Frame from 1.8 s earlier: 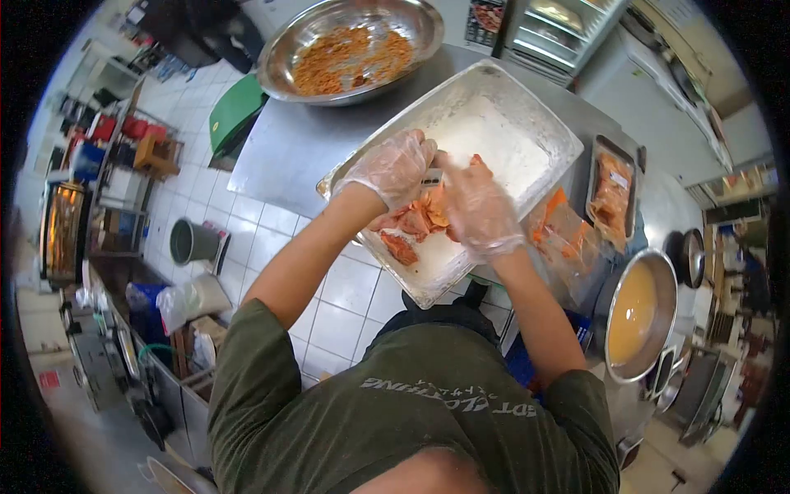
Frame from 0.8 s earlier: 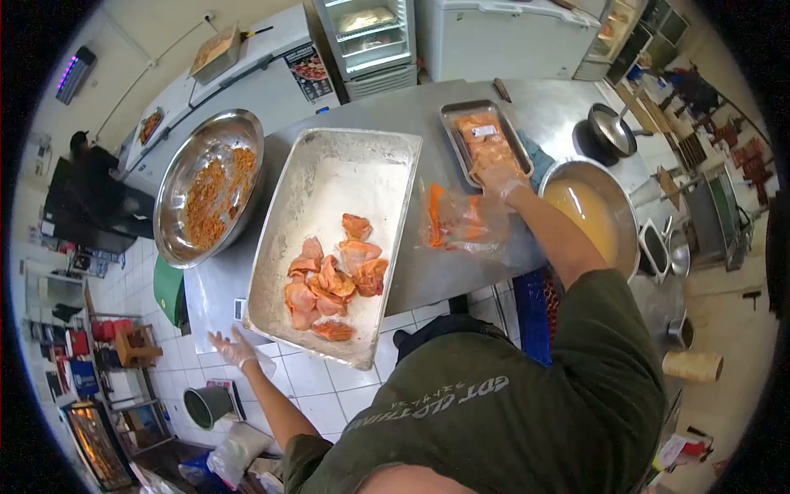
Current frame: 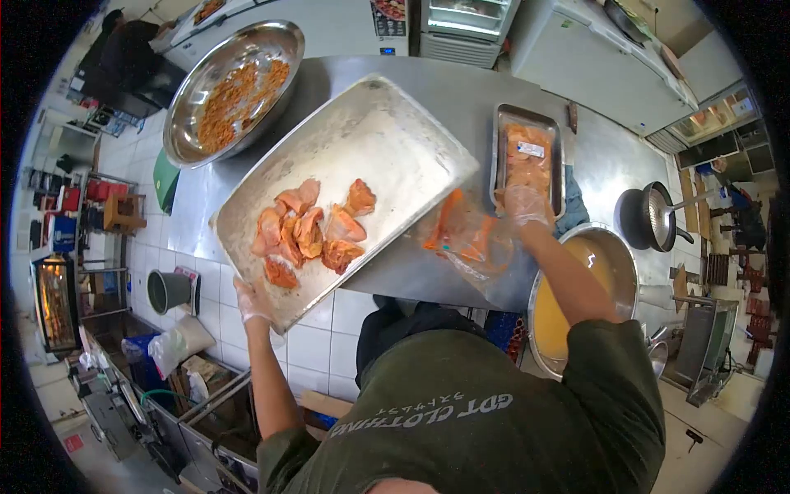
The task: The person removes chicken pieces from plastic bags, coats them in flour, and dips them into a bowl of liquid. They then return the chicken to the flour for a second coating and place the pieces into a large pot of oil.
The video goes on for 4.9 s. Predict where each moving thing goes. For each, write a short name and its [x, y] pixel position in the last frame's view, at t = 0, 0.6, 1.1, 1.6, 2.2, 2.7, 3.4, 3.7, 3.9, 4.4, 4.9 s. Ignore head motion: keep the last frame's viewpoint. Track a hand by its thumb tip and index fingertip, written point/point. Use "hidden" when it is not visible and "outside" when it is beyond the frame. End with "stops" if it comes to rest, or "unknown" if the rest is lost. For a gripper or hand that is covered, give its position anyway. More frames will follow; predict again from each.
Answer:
large rectangular metal flour pan: [339, 200] [350, 195] [342, 195] [350, 189] [362, 217] [358, 218] [352, 227] stops
clear plastic chicken bag with white label: [527, 163] [516, 160] [496, 184] [496, 184] [528, 174] [531, 159] [532, 145] [544, 134] [530, 123] [316, 173] [238, 206]
small reddish chicken piece: hidden [513, 177] [369, 176] [396, 188] stops
left hand: [258, 279]/[245, 272] [245, 254]/[239, 246] [252, 263]/[240, 258] [245, 253]/[239, 254] [239, 236]/[233, 232] [237, 270]/[218, 256] [251, 218]/[223, 211] [459, 240]/[448, 215] [494, 153]/[519, 171] [308, 134]/[333, 125] [254, 163]/[280, 154]
right hand: [505, 199]/[514, 192] [512, 182]/[514, 170] [422, 148]/[422, 147] [449, 125]/[461, 141] [514, 199]/[522, 197] [503, 183]/[527, 154] [541, 156]/[543, 148] [572, 120]/[569, 121] [586, 117]/[568, 116] [371, 213]/[368, 156] [280, 251]/[271, 190]

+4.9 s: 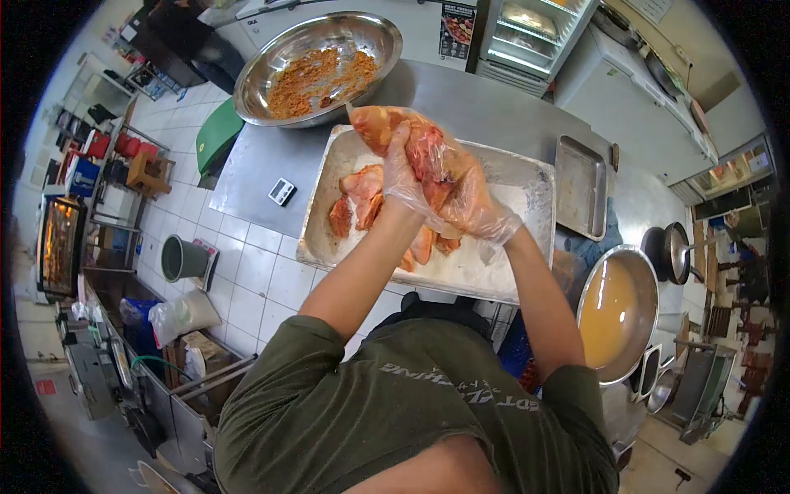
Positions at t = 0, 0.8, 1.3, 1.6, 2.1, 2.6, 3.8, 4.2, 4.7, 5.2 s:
clear plastic chicken bag with white label: [413, 148] [432, 145] [355, 168] [349, 174] [373, 143] [453, 151] [465, 145] [605, 145] [595, 184] [595, 184]
large red-orange chicken piece: hidden [481, 192] [489, 218] [508, 247] [472, 220] [472, 220] [472, 220] [472, 220] [472, 220] hidden
pile of raw chicken pieces: [364, 204] [364, 204] [364, 204] [364, 204] [364, 204] [364, 204] [364, 204] [364, 204] [423, 217] [419, 226]
left hand: [400, 124]/[421, 126] [378, 128]/[391, 118] [299, 154]/[321, 135] [296, 174]/[311, 154] [311, 150]/[331, 106] [466, 144]/[469, 92] [474, 63]/[481, 58] [457, 253]/[443, 216] [444, 228]/[445, 206] [395, 224]/[399, 203]
right hand: [428, 206]/[430, 149] [472, 196]/[497, 166] [501, 202]/[534, 167] [513, 205]/[538, 170] [499, 201]/[506, 182] [439, 170]/[476, 104] [478, 161]/[485, 142] [623, 149]/[625, 150] [546, 177]/[550, 158] [472, 201]/[476, 189]

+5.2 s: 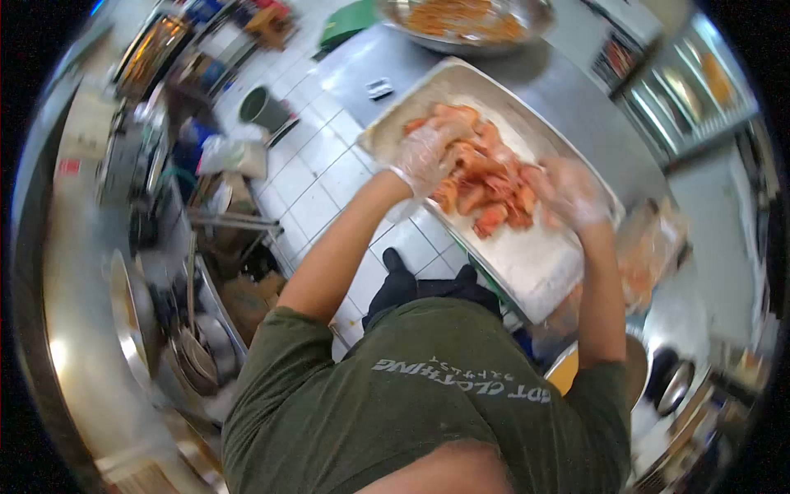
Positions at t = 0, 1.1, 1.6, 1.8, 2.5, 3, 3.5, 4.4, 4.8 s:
round mesh skimmer with wire handle: hidden [183, 341] [165, 362] [161, 363] [99, 289] [113, 302] [121, 329] [114, 307] [101, 288]
left hand: [454, 152]/[467, 136] [221, 431]/[217, 427] [151, 413]/[146, 413] [136, 402]/[127, 399] [136, 337]/[134, 339] stops
right hand: [533, 175]/[543, 170] [172, 291]/[171, 288] [166, 281]/[159, 286] [164, 275]/[158, 284] [102, 258]/[102, 254] [115, 277]/[116, 278] [117, 297]/[121, 293] [117, 264]/[117, 272] [104, 262]/[106, 259]

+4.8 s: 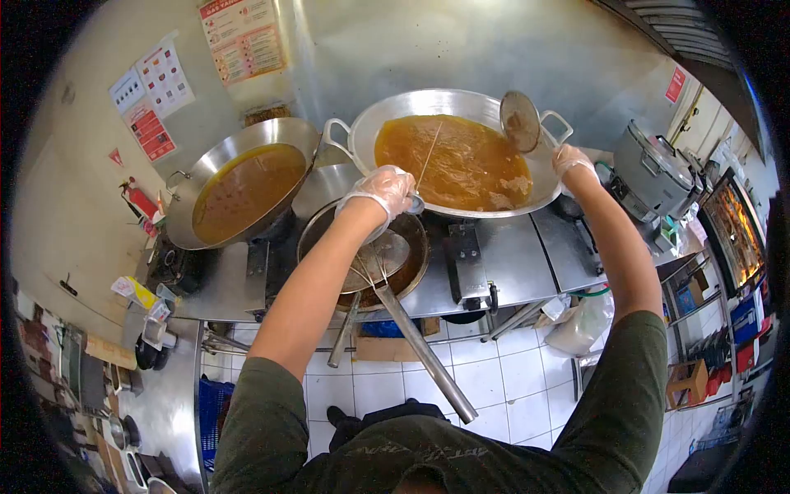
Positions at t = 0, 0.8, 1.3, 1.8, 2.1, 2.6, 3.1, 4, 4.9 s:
round mesh skimmer with wire handle: [523, 123] [447, 164] [433, 174] [462, 181] [509, 141] [515, 141] [485, 148] [441, 179] [471, 168]
left hand: [408, 199]/[404, 192] [408, 199]/[401, 192] [410, 202]/[406, 193] [404, 202]/[405, 193] [407, 201]/[407, 191] [406, 201]/[406, 191] [407, 199]/[405, 190] [407, 200]/[405, 190] [370, 224]/[369, 211]
right hand: [560, 156]/[562, 158] [515, 195]/[496, 193] [523, 203]/[517, 205] [556, 219]/[547, 216] [576, 188]/[564, 177] [562, 179]/[559, 178] [544, 185]/[539, 180] [534, 214]/[526, 213] [543, 228]/[534, 220]

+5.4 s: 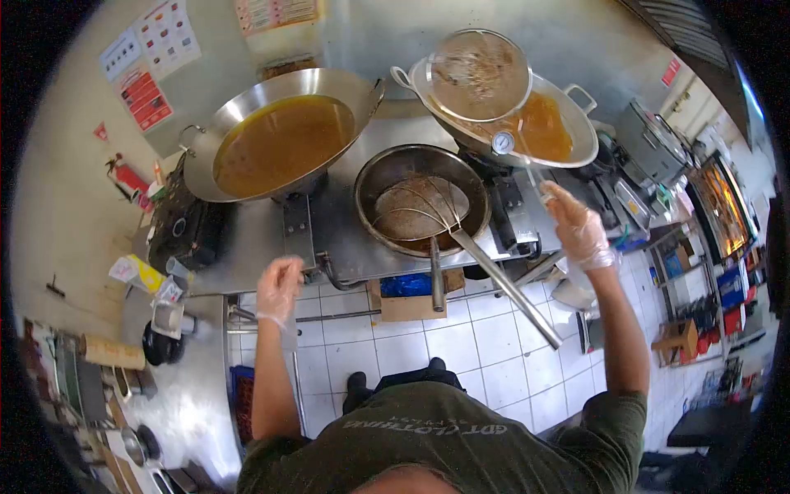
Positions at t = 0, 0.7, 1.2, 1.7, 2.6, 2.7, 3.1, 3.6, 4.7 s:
round mesh skimmer with wire handle: [484, 84] [434, 269] hidden hidden hidden hidden hidden hidden hidden
left hand: [299, 266]/[299, 264] [351, 339]/[356, 338] outside outside outside outside outside outside outside
right hand: [554, 206]/[549, 188] [458, 299]/[478, 293] outside outside outside outside outside outside outside

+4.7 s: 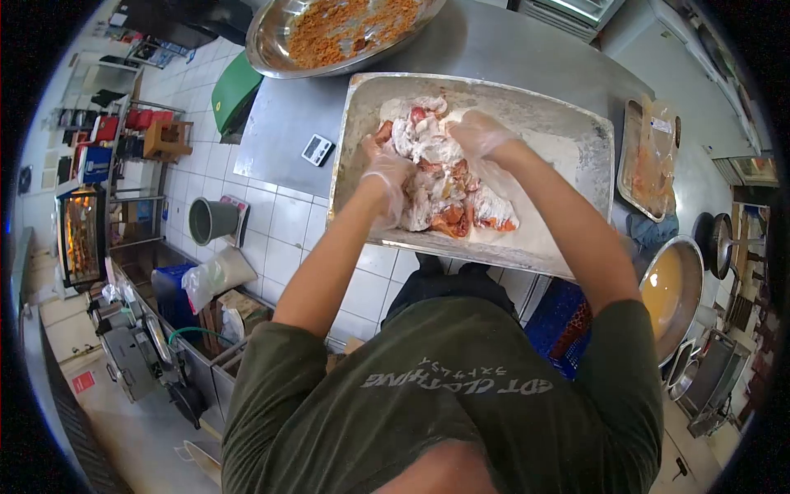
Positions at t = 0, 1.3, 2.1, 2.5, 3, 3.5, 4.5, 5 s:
pile of raw chicken pieces: [434, 170] [429, 165] [427, 154] [430, 170] [438, 172] [447, 179] stops
left hand: [412, 178]/[410, 158] [405, 184]/[395, 180] [422, 184]/[412, 148] [423, 146]/[395, 139] [415, 164]/[413, 141] [434, 136]/[425, 107] [426, 135]/[421, 132] [390, 178]/[401, 154]
right hand: [444, 140]/[461, 147] [474, 182]/[492, 186] [452, 164]/[471, 161] [460, 164]/[465, 176] [447, 136]/[470, 148] [510, 139]/[511, 148] [437, 106]/[467, 125] [479, 170]/[502, 182]

